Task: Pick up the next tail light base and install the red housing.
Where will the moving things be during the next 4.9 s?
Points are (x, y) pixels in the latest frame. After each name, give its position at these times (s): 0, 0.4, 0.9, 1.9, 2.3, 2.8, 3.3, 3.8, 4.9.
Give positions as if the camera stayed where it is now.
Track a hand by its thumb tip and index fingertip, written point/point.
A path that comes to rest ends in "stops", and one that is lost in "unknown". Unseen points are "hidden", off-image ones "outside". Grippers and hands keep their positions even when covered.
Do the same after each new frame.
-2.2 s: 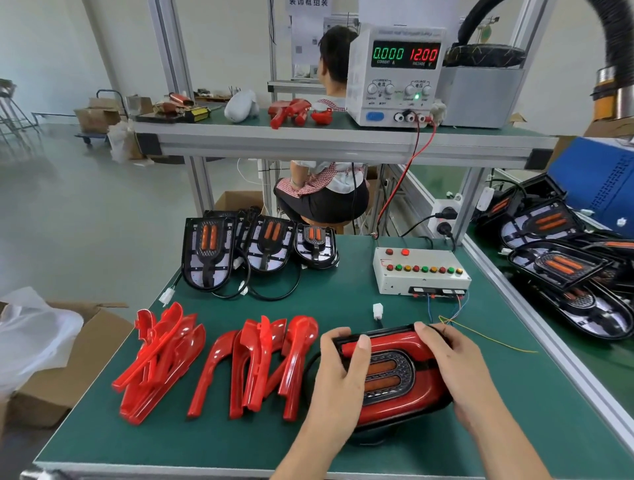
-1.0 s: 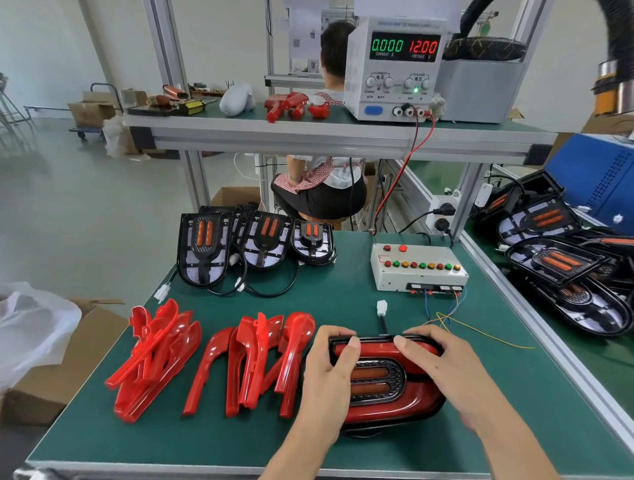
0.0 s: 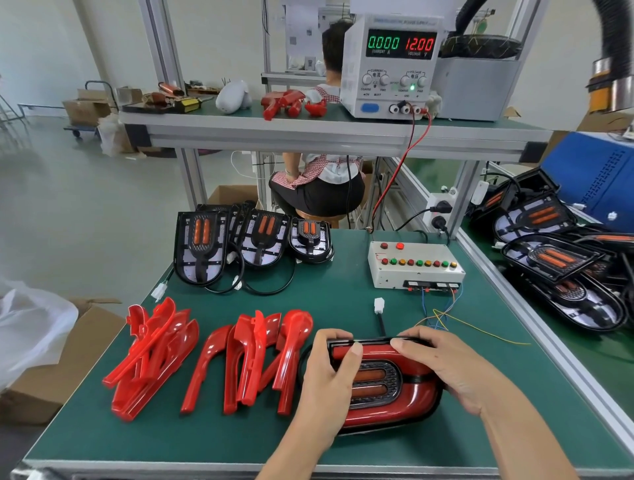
red tail light with black cable: (376, 385) (377, 386) (375, 385) (376, 387) (377, 388) (375, 388) (371, 383) (373, 368) (383, 384)
left hand: (360, 347)/(354, 338) (361, 348)/(352, 339) (359, 346)/(351, 339) (350, 343)/(347, 340) (350, 345)/(347, 341) (361, 345)/(347, 343) (353, 335)/(344, 336) (338, 326)/(338, 334) (405, 334)/(393, 351)
right hand: (388, 345)/(389, 344) (384, 351)/(386, 349) (381, 346)/(385, 348) (388, 348)/(388, 353) (382, 346)/(387, 354) (378, 345)/(387, 354) (386, 337)/(382, 345) (413, 325)/(395, 329) (392, 319)/(379, 333)

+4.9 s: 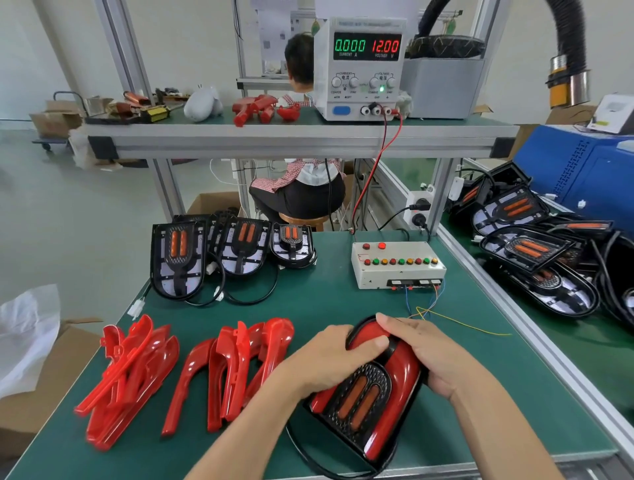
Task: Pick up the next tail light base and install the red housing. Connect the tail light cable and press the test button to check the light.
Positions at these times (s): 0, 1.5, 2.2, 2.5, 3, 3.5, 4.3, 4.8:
red tail light with black cable: (369, 388) (376, 381) (380, 379) (379, 374) (376, 372) (337, 330) (345, 348) (347, 346)
left hand: (388, 335)/(378, 353) (362, 350)/(363, 354) (334, 381)/(351, 396) (333, 369)/(348, 379) (328, 369)/(345, 380) (297, 354)/(322, 360) (320, 365)/(326, 370) (438, 373)/(436, 384)
right hand: (374, 321)/(363, 336) (379, 344)/(376, 320) (385, 337)/(384, 319) (386, 333)/(384, 316) (389, 312)/(383, 317) (434, 314)/(421, 323) (421, 362)/(417, 361) (483, 357)/(466, 361)

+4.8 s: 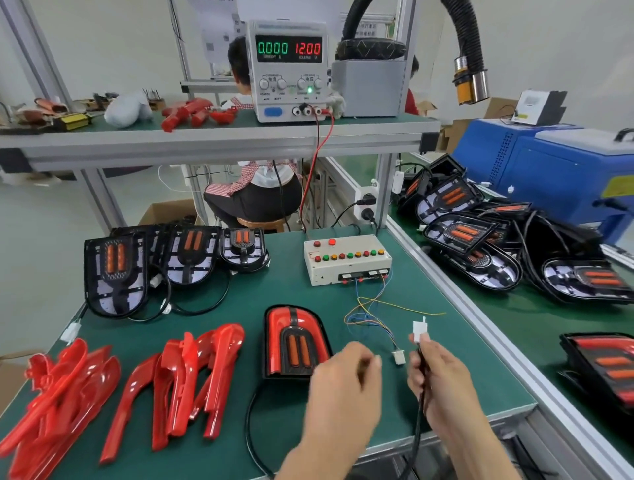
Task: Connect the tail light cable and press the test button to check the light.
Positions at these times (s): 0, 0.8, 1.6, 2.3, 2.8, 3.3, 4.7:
red tail light with black cable: (296, 342) (296, 342) (296, 342) (296, 342) (296, 342) (296, 342) (337, 305)
white test connector with colored wires: (399, 357) (401, 329) (399, 332) (398, 336) (411, 343) (427, 343) (428, 344)
left hand: (376, 357)/(374, 367) (399, 320)/(398, 328) (395, 328)/(408, 327) (396, 333)/(405, 339) (410, 342)/(423, 347) (371, 302)/(373, 316) (300, 265)/(316, 252)
right hand: (420, 337)/(406, 343) (405, 347)/(406, 347) (396, 346)/(397, 357) (395, 339)/(392, 355) (398, 350)/(398, 373) (428, 338)/(431, 364) (357, 329)/(351, 330)

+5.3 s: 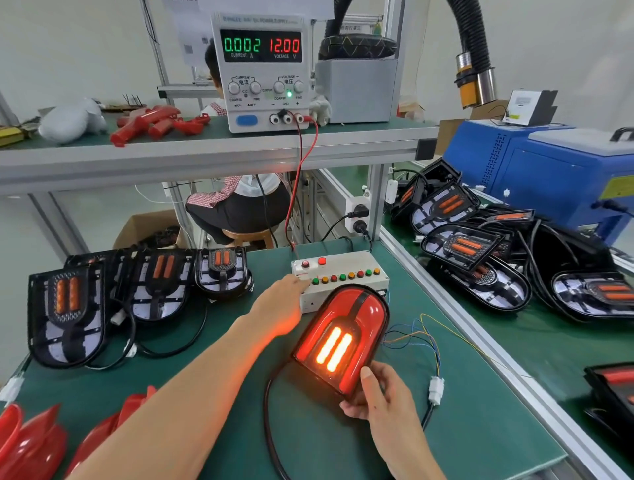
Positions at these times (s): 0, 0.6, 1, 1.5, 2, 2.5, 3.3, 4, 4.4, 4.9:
red tail light with black cable: (341, 338) (340, 338) (341, 340) (342, 339) (344, 338) (344, 340) (352, 338) (350, 339) (325, 356) (316, 372)
left hand: (288, 301)/(308, 275) (293, 306)/(309, 278) (302, 298)/(321, 270) (301, 297)/(327, 270) (303, 300)/(326, 271) (305, 283)/(328, 264) (351, 283)/(370, 272) (347, 284)/(370, 270) (321, 236)/(333, 242) (332, 281)/(347, 300)
right hand: (362, 372)/(353, 369) (361, 372)/(353, 369) (363, 372)/(353, 373) (367, 370)/(355, 370) (366, 371)/(355, 372) (366, 371)/(355, 372) (371, 371)/(365, 369) (372, 372)/(364, 370) (359, 376)/(348, 385) (359, 372)/(372, 411)

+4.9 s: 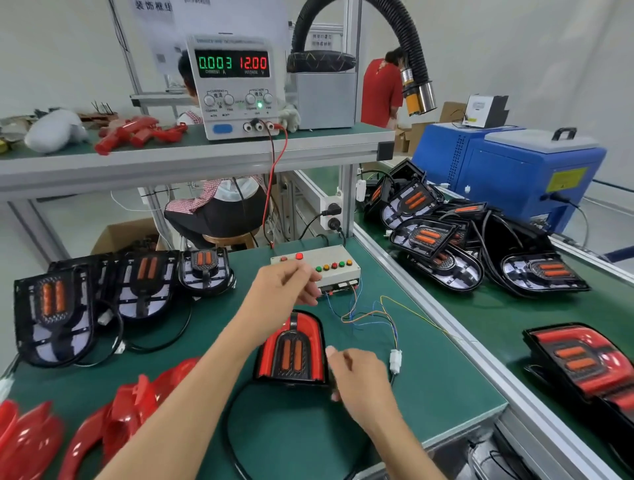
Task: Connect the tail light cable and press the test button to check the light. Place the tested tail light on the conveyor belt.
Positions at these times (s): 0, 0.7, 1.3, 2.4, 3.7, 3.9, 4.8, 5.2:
red tail light with black cable: (292, 349) (292, 349) (292, 349) (289, 347) (306, 343) (324, 336) (526, 315) (587, 320)
white test connector with colored wires: (395, 356) (388, 342) (377, 347) (374, 362) stops
left hand: (304, 267)/(317, 283) (379, 337)/(388, 359) (371, 334)/(391, 353) (257, 323)/(255, 348) (266, 330)/(300, 338) (288, 326)/(319, 325) (521, 281)/(503, 301) (580, 287)/(558, 307)
right hand: (332, 346)/(344, 378) (381, 351)/(388, 372) (368, 354)/(375, 377) (343, 385)/(339, 364) (372, 373)/(413, 348) (371, 384)/(412, 356) (607, 311)/outside outside

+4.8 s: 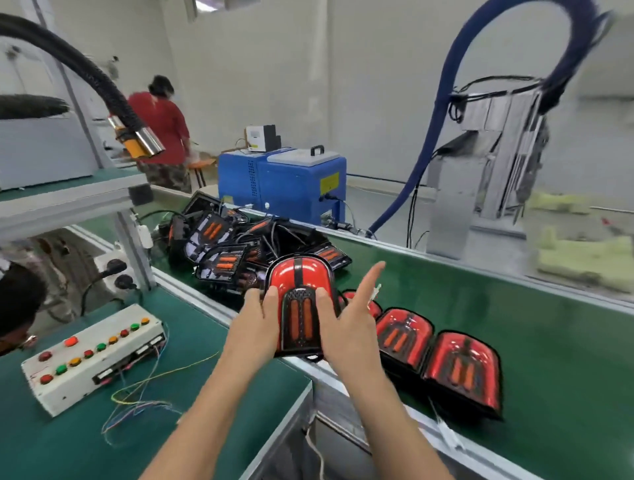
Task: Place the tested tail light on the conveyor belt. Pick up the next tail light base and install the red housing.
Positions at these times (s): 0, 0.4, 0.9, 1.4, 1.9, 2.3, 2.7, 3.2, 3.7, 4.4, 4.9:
red tail light with black cable: (299, 305) (343, 288) (349, 301) (352, 307) (347, 307) (342, 303) (342, 303) hidden hidden hidden hidden
left hand: (273, 285)/(272, 305) (321, 270)/(318, 289) (336, 271)/(325, 290) (344, 275)/(330, 294) (312, 261)/(320, 280) (245, 290)/(269, 300) (34, 408)/(62, 409) outside outside outside outside
right hand: (319, 287)/(385, 261) (361, 266)/(436, 248) (365, 292)/(378, 311) (370, 294)/(385, 320) (376, 292)/(412, 305) (360, 282)/(371, 274) (57, 431)/(40, 431) outside outside outside outside

